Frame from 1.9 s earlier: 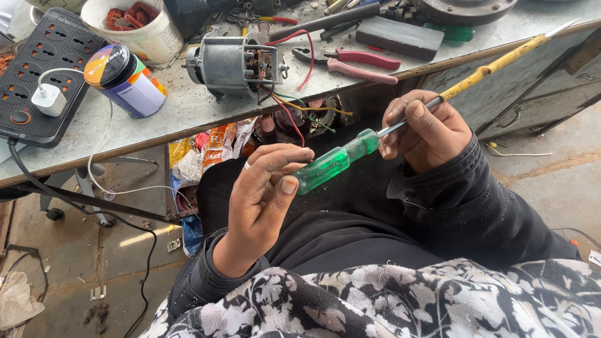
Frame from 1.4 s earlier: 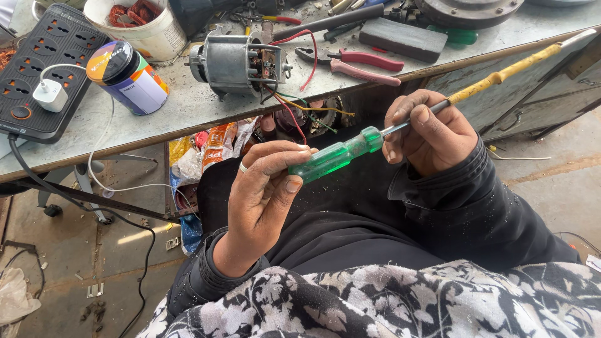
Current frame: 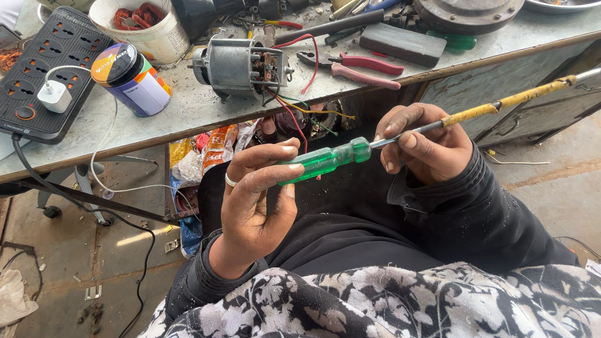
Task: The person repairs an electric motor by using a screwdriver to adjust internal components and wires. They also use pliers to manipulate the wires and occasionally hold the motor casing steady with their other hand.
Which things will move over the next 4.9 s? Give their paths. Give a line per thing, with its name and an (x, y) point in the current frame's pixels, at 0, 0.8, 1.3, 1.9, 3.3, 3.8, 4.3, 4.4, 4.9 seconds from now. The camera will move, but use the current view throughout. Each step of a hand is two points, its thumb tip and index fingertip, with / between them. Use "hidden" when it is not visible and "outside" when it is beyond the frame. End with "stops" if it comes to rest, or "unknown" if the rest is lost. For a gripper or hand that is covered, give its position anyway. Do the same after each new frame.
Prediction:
long green-handled screwdriver with yellow sleeve: (441, 123) (440, 115) (439, 112) (447, 107) (387, 130) (373, 124) (372, 124) stops
left hand: (292, 183)/(296, 168) (295, 184)/(296, 165) (296, 184)/(296, 162) (308, 175)/(313, 151) (327, 189)/(342, 190) (325, 186)/(341, 192) (327, 189)/(343, 190) stops
right hand: (407, 136)/(393, 130) (408, 128)/(395, 127) (409, 121)/(397, 125) (413, 116)/(404, 122) (353, 187)/(349, 168) (351, 192)/(354, 172) stops

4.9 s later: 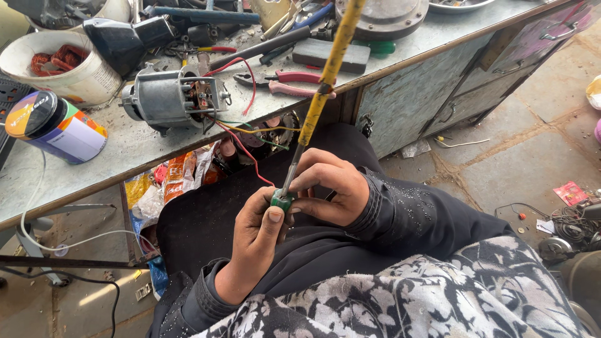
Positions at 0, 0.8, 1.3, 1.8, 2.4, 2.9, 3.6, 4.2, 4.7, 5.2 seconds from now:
long green-handled screwdriver with yellow sleeve: (303, 143) (283, 137) (228, 129) (201, 128) (200, 138) (147, 150) (192, 180) (174, 173) (161, 241) (193, 156)
pliers with red and pink handles: (284, 83) (284, 83) (284, 83) (297, 90) (299, 88) (280, 100) (303, 125) (276, 197) (256, 218) (273, 159)
left hand: (275, 210)/(289, 202) (270, 208)/(289, 207) (248, 200)/(261, 190) (229, 199)/(238, 188) (225, 205)/(229, 189) (187, 216)/(178, 188) (208, 232)/(156, 188) (200, 224)/(128, 171) (205, 230)/(132, 171) (200, 218)/(132, 155)
right hand: (295, 209)/(293, 188) (287, 207)/(283, 185) (303, 122)/(292, 89) (310, 124)/(304, 103) (319, 120)/(314, 99) (319, 134)/(293, 101) (357, 145)/(322, 98) (313, 199)/(289, 154) (314, 213)/(283, 170) (318, 174)/(288, 136)

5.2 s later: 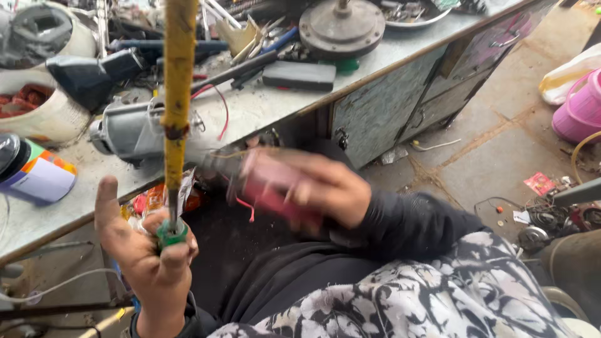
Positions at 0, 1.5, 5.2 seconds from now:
long green-handled screwdriver with yellow sleeve: (173, 184) (141, 133) hidden
pliers with red and pink handles: (254, 181) (255, 104) (248, 112)
left hand: (183, 246)/(108, 188) (167, 215)/(169, 192) unknown
right hand: (300, 192)/(268, 156) (265, 123)/(261, 103) (443, 290)/(443, 280)

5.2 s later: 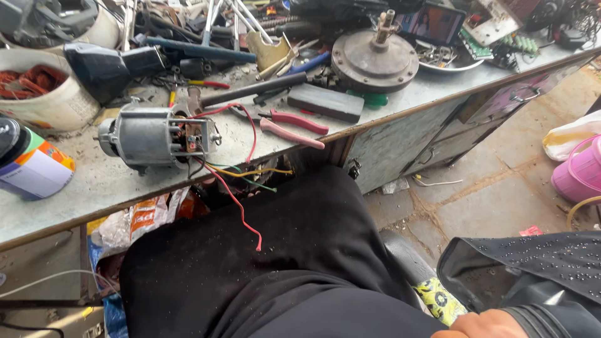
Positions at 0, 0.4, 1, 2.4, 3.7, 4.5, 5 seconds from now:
long green-handled screwdriver with yellow sleeve: hidden hidden (295, 263) (237, 201) (278, 213) (195, 257) (152, 282)
right hand: (444, 337)/(445, 327) outside/(412, 329) (349, 258)/(352, 247) (331, 242)/(327, 195) (271, 290)/(268, 268) (283, 266)/(265, 261) (286, 146)/(289, 116)

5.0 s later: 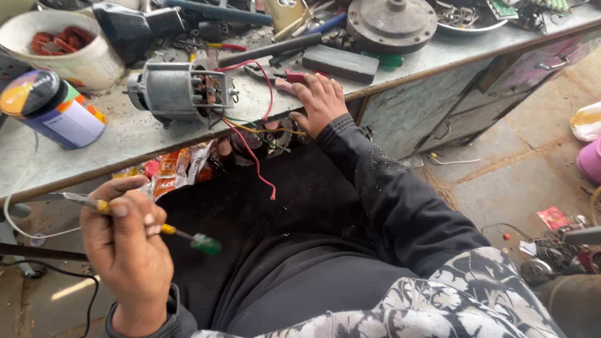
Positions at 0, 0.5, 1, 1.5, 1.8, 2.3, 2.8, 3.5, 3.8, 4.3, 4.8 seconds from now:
long green-handled screwdriver with yellow sleeve: (164, 228) (137, 227) (119, 236) (121, 235) (119, 240) (118, 227) (126, 235) (139, 232) (146, 226) (216, 207) (232, 203)
pliers with red and pink handles: (285, 82) (301, 99) (207, 219) (211, 212) (221, 235) (215, 211) (220, 233) (299, 77) (306, 75) (307, 82) (307, 82)
left hand: (118, 202)/(133, 189) (95, 183)/(98, 172) (82, 190)/(91, 182) (87, 200)/(98, 195) (74, 200)/(87, 195) (65, 198)/(80, 193) (71, 211)/(81, 203) (90, 214)/(107, 191) (87, 204)/(109, 178) (67, 192)/(114, 189) (38, 161)/(55, 153)
right hand: (292, 114)/(295, 83) (321, 118)/(310, 94) (259, 221)/(236, 189) (256, 228)/(240, 202) (259, 241)/(241, 218) (255, 234)/(238, 205) (251, 247)/(227, 223) (316, 100)/(312, 80) (319, 99)/(314, 76) (263, 230)/(243, 201) (297, 238)/(280, 215)

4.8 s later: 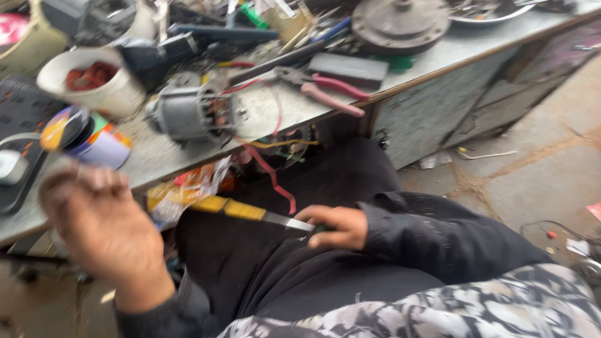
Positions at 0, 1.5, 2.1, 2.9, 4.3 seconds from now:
long green-handled screwdriver with yellow sleeve: (249, 212) (294, 167) (296, 168) stops
grey electric motor with coloured wires: (193, 115) (210, 112) stops
left hand: (65, 194)/(80, 184) (203, 65)/(195, 86) (204, 73)/(199, 77) (205, 65)/(198, 81) (201, 68)/(196, 79)
right hand: (314, 246)/(296, 223) (354, 190)/(327, 185) (355, 187)/(329, 185) (356, 185)/(330, 185) (357, 183)/(331, 184)

